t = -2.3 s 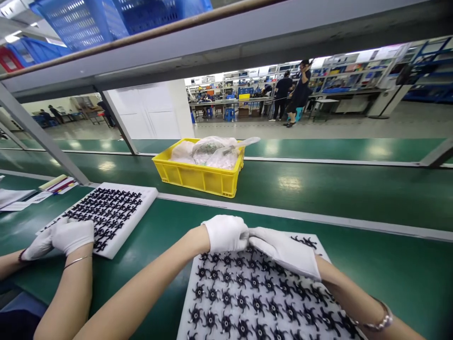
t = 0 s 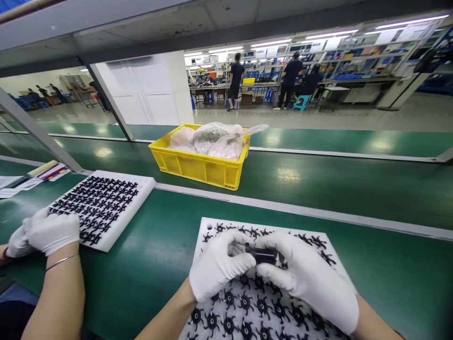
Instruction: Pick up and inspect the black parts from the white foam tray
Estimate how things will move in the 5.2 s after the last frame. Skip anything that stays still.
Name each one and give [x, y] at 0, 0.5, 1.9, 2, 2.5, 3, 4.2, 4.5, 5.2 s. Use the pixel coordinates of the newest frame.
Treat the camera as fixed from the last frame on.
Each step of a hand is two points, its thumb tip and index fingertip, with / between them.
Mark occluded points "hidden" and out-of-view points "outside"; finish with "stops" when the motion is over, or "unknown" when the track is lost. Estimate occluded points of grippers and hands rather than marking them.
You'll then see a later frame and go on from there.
black plastic impeller rotor: [260, 254] [267, 272] [267, 270] [267, 270] [258, 258] hidden hidden hidden hidden
left hand: [258, 257]/[251, 244] [268, 294]/[259, 257] [265, 282]/[257, 253] [266, 285]/[258, 254] [253, 266]/[256, 244] [244, 260]/[252, 254] [267, 268]/[261, 262] [264, 265]/[263, 261] [265, 263]/[256, 257]
right hand: [259, 264]/[254, 246] [259, 280]/[276, 281] [262, 275]/[275, 279] [267, 270]/[280, 280] [273, 246]/[282, 267] [268, 239]/[287, 257] [273, 239]/[289, 256] [279, 236]/[297, 255] [283, 229]/[271, 233]

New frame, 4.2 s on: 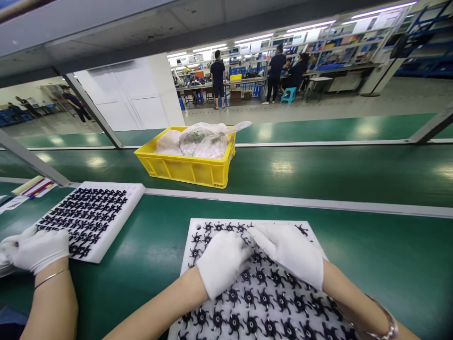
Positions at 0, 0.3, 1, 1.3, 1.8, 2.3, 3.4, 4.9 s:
black plastic impeller rotor: hidden hidden hidden [243, 226] [241, 242] [243, 248] [244, 252] [243, 258]
left hand: [250, 260]/[246, 255] [248, 258]/[248, 254] [249, 255]/[241, 251] [240, 227]/[244, 222] [227, 232]/[233, 239] [244, 263]/[234, 238] [238, 252]/[237, 241] [227, 255]/[232, 223]
right hand: [252, 232]/[268, 246] [257, 228]/[273, 245] [260, 222]/[250, 226] [257, 222]/[244, 221] [243, 247]/[233, 230] [241, 253]/[240, 246] [236, 260]/[245, 256] [239, 273]/[225, 253]

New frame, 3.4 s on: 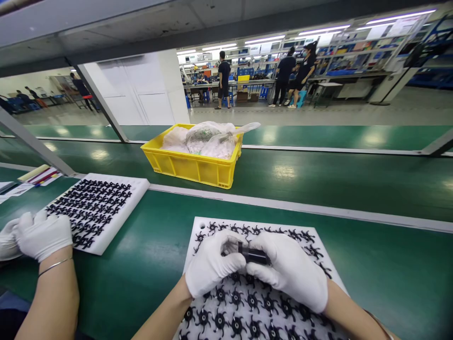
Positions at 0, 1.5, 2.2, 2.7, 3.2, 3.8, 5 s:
left hand: [247, 255]/[245, 243] [235, 257]/[242, 225] [250, 258]/[250, 233] [253, 258]/[258, 238] [254, 260]/[260, 244] [235, 248]/[252, 236] [261, 266]/[251, 261]
right hand: [244, 263]/[253, 259] [248, 277]/[232, 255] [257, 252]/[259, 255] unknown

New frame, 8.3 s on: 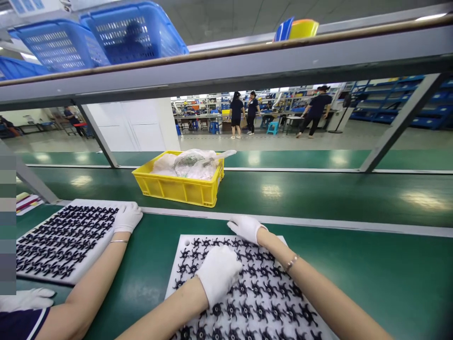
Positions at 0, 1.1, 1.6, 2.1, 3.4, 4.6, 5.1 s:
black plastic impeller rotor: hidden [230, 240] [230, 247] [232, 246] [234, 249] [232, 256] [231, 259]
left hand: [237, 272]/[233, 272] [219, 236]/[223, 235] [223, 238]/[227, 240] [222, 240]/[228, 243] [224, 241]/[231, 245] [222, 243]/[229, 254] [223, 253]/[225, 253]
right hand: [227, 224]/[232, 225] [230, 243]/[226, 236] [230, 251]/[223, 240] [228, 249]/[226, 243] [229, 245]/[234, 252] [228, 260]/[227, 253] [226, 264]/[227, 262]

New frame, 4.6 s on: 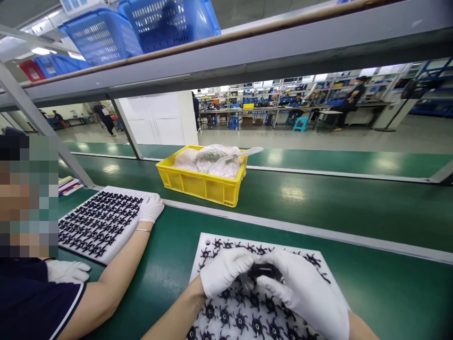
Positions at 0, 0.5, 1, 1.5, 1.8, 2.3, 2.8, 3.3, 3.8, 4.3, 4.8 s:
left hand: [253, 256]/[260, 269] [256, 269]/[255, 267] [250, 268]/[248, 273] [254, 281]/[254, 260] [256, 281]/[250, 269] [252, 267]/[240, 278] [255, 289]/[245, 272] [250, 263]/[250, 260] [248, 268]/[249, 259] [250, 271]/[251, 257] [246, 269]/[250, 253]
right hand: [259, 277]/[257, 266] [256, 281]/[256, 276] [253, 281]/[257, 279] [255, 282]/[246, 262] [255, 277]/[255, 270] unknown

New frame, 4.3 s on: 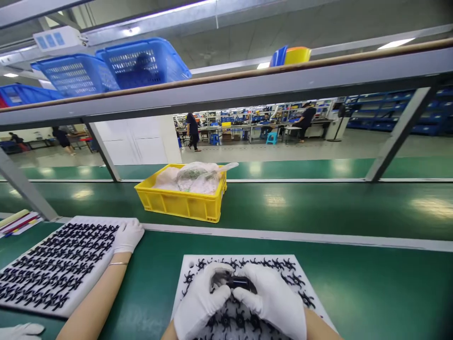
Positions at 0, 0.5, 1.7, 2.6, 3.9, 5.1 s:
left hand: [229, 285]/[230, 270] [225, 285]/[229, 266] [230, 292]/[229, 265] [232, 296]/[234, 273] [247, 303]/[258, 305] unknown
right hand: [235, 287]/[241, 286] [236, 285]/[240, 285] [235, 292]/[233, 280] [239, 292]/[250, 301] [255, 259]/[256, 268] [257, 259]/[259, 271]

